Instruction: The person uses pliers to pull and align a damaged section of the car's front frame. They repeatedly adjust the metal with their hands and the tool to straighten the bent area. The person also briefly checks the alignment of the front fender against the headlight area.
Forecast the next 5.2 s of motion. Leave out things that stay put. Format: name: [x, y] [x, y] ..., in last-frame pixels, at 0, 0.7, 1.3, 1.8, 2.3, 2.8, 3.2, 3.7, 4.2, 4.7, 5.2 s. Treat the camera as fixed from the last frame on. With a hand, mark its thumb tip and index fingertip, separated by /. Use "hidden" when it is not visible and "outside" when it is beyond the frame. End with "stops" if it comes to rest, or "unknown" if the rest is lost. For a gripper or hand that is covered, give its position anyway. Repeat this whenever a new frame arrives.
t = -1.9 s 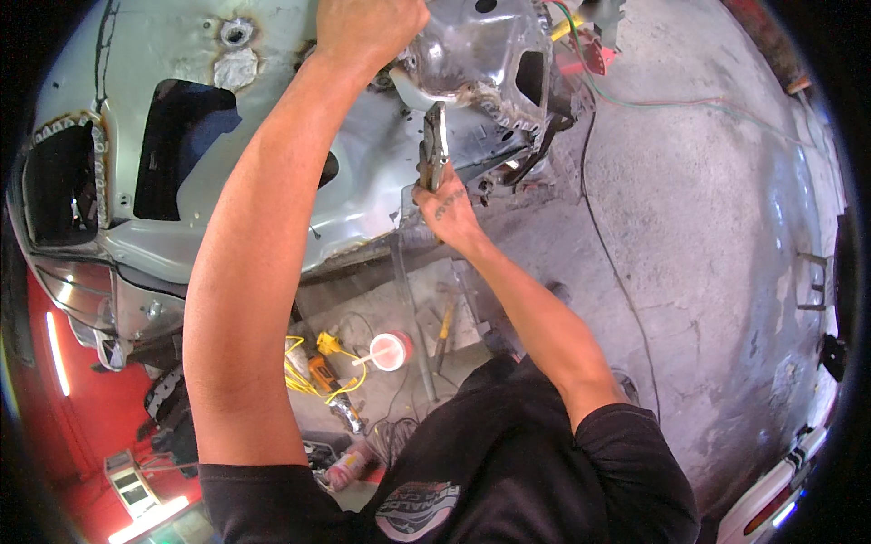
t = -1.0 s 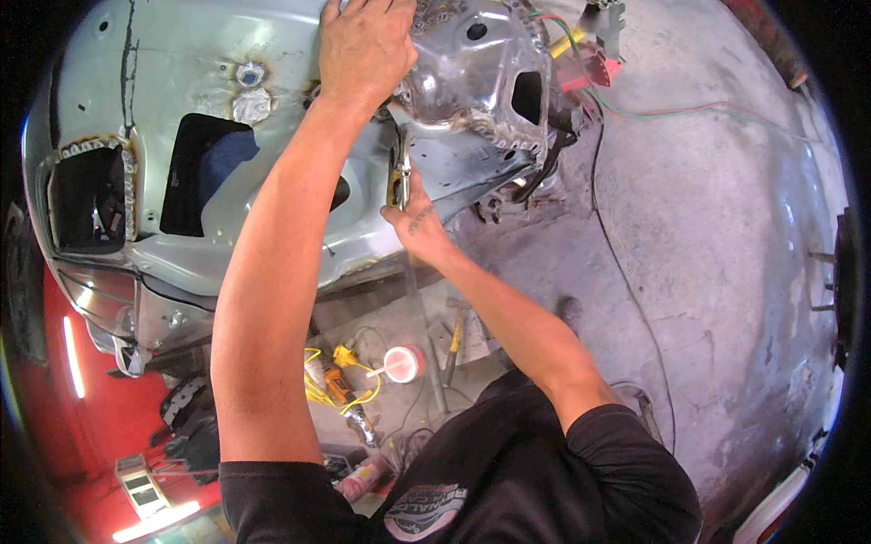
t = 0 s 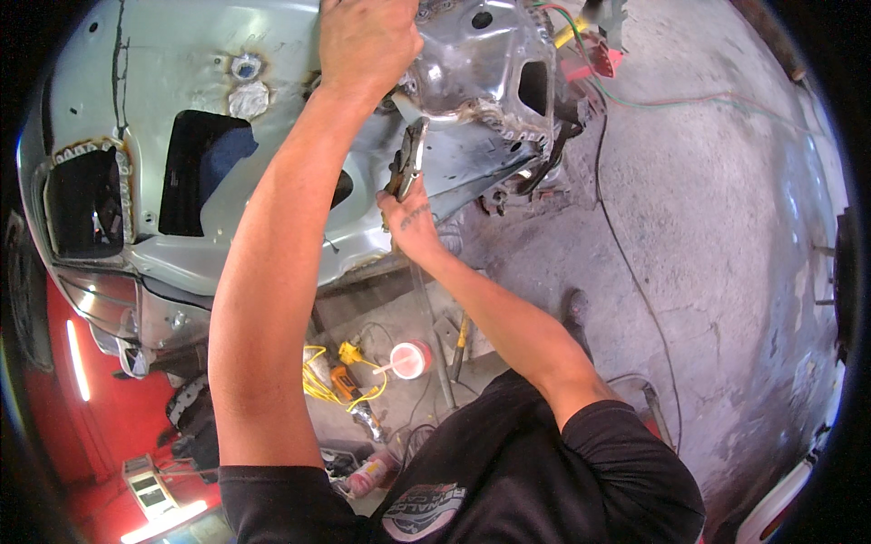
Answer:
locking pliers with yellow handles: [406, 174] [420, 185] [402, 181] [384, 179] [373, 178] [379, 181] [373, 177] [445, 191] [460, 174] [458, 174] [467, 178]
left hand: [406, 12]/[411, 1] [412, 13]/[416, 0] [400, 9]/outside [398, 9]/outside [394, 9]/outside [394, 10]/outside [388, 7]/outside stops
right hand: [385, 198]/[398, 183] [399, 213]/[405, 204] [385, 208]/[401, 174] [367, 202]/[391, 149] [349, 195]/[367, 164] [358, 200]/[368, 183] [355, 205]/[366, 179] [441, 207]/[452, 162] [457, 189]/[464, 148] [454, 190]/[461, 172] [466, 197]/[475, 183]

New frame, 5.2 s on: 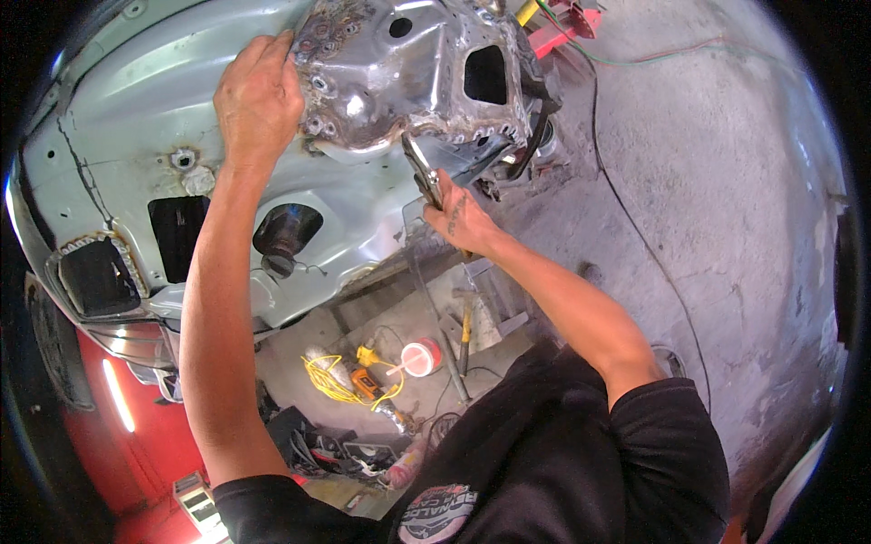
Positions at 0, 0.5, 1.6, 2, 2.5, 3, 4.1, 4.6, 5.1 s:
locking pliers with yellow handles: [430, 188] [428, 192] [398, 207] [406, 196] [413, 195] [420, 197] [385, 225] [357, 214] [346, 210]
right hand: [431, 207]/[440, 190] [432, 223]/[434, 198] [403, 235]/[403, 177] [410, 223]/[405, 171] [406, 215]/[418, 193] [419, 226]/[431, 196] [388, 249]/[389, 190] [357, 242]/[364, 183] [334, 233]/[354, 205]

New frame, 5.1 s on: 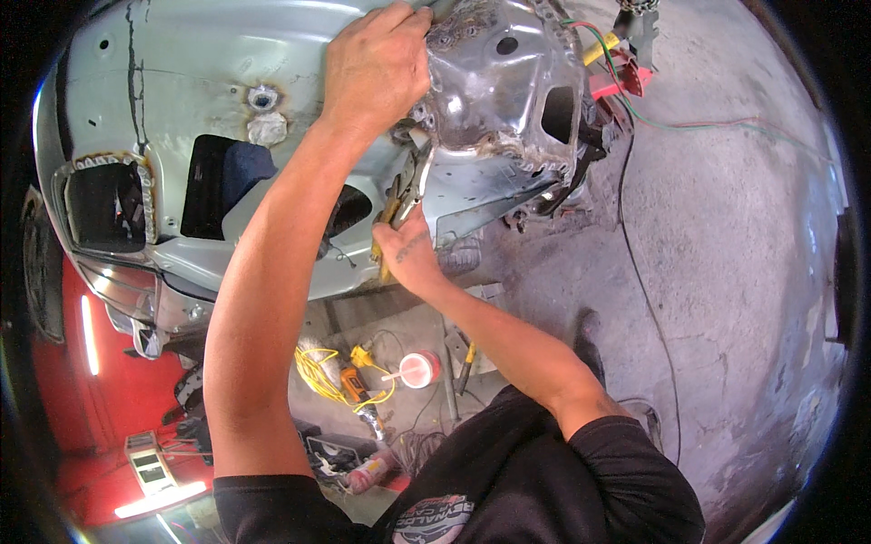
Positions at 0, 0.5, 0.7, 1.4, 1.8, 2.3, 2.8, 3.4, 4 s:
locking pliers with yellow handles: [400, 207] [408, 214] [413, 217] [388, 199] [394, 201] [404, 211] [394, 211] [429, 241] [503, 303]
left hand: [422, 40]/[434, 13] [418, 39]/[428, 14] [422, 38]/[433, 12] [418, 40]/[428, 15] [418, 41]/[430, 13] [419, 38]/[430, 13] [416, 41]/[429, 15] [404, 43]/[414, 19] [419, 45]/[417, 20]
right hand: [385, 227]/[408, 204] [385, 241]/[394, 222] [389, 247]/[395, 231] [369, 221]/[383, 192] [374, 225]/[388, 197] [377, 241]/[382, 234] [378, 237]/[386, 202] [426, 265]/[433, 210] [504, 319]/[501, 296]

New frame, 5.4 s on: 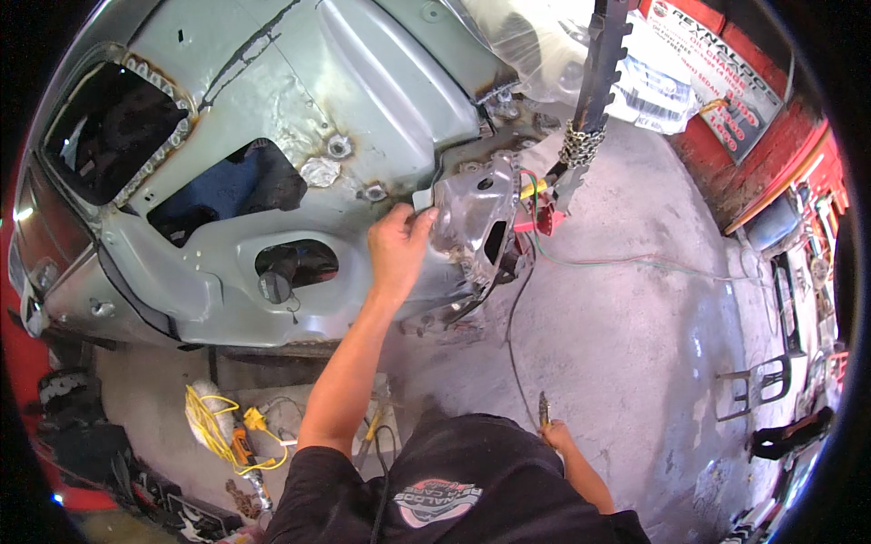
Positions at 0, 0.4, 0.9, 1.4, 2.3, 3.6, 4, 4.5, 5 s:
locking pliers with yellow handles: [544, 416] [551, 416] [546, 400] [561, 362] [561, 323] [574, 344] [585, 354] [570, 344] [561, 311]
left hand: [433, 214]/[419, 226] [437, 213]/[420, 224] [433, 218]/[415, 217] [430, 206]/[409, 202] [432, 192]/[411, 190] [445, 227]/[431, 220] [448, 226]/[437, 217] [443, 217]/[429, 214] [421, 215]/[411, 225]
right hand: [537, 429]/[545, 432] [544, 429]/[554, 429] [539, 409]/[544, 411] [557, 370]/[559, 371] [559, 327]/[558, 329] [574, 356]/[576, 357] [585, 366]/[587, 367] [571, 354]/[571, 355] [558, 319]/[559, 321]

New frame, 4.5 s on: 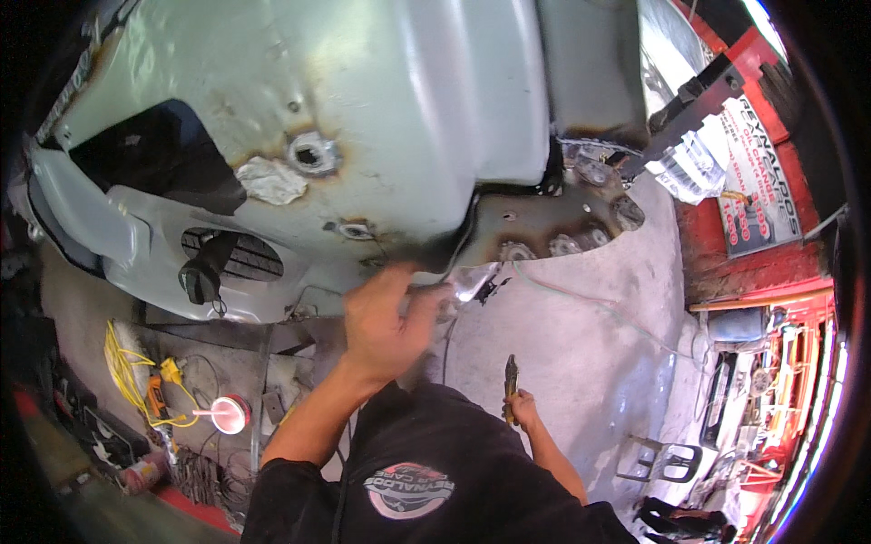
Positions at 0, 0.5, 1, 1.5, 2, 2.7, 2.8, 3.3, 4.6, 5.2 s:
locking pliers with yellow handles: [510, 388] [514, 352] [504, 339] [525, 313] [513, 316] [522, 304] [532, 297] [536, 182] hidden hidden
left hand: [444, 285]/[426, 272] [415, 272]/[396, 277] [399, 269]/[380, 263] [386, 268]/[365, 250] [383, 269]/[359, 246] [399, 268]/[383, 265] [391, 272]/[374, 252] [356, 291]/[337, 271] [391, 263]/[376, 253] [397, 249]/[387, 247]
right hand: [507, 399]/[507, 398] [508, 359]/[508, 361] [499, 347]/[498, 348] [520, 321]/[519, 322] [510, 328]/[507, 326] [515, 323]/[520, 310] [525, 317]/[532, 300] [540, 203]/[544, 179] [515, 275]/[509, 258] [437, 294]/[460, 233]

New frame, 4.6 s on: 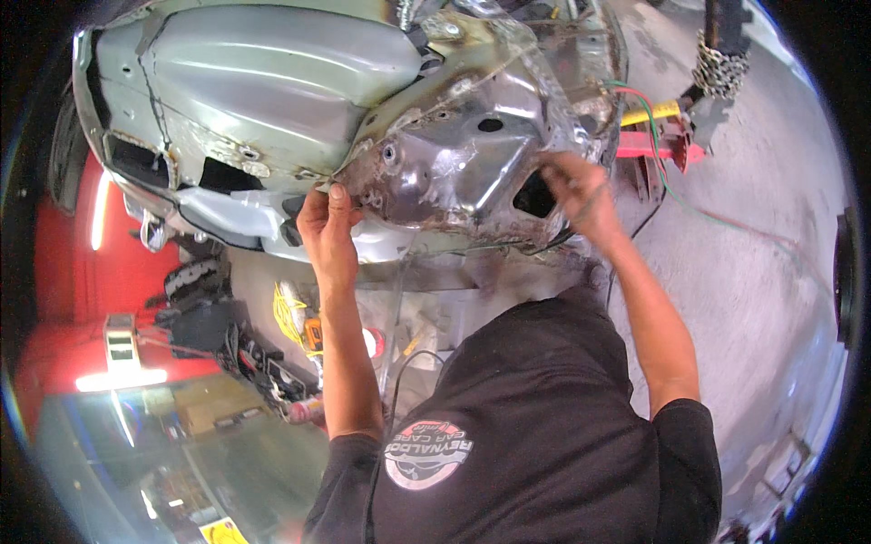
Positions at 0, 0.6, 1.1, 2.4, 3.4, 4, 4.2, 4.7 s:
left hand: [336, 188]/[344, 184] [342, 177]/[358, 177] [347, 174]/[365, 172] [380, 183]/[373, 183] [371, 174]/[357, 174] [364, 164]/[346, 160] [362, 175]/[334, 167] [361, 177]/[328, 169]
right hand: [552, 176]/[544, 160] [404, 204]/[389, 148] [402, 191]/[392, 130] [427, 186]/[429, 138] [472, 202]/[447, 156] [509, 252]/[482, 228] [526, 273]/[501, 255] [558, 284]/[535, 264]

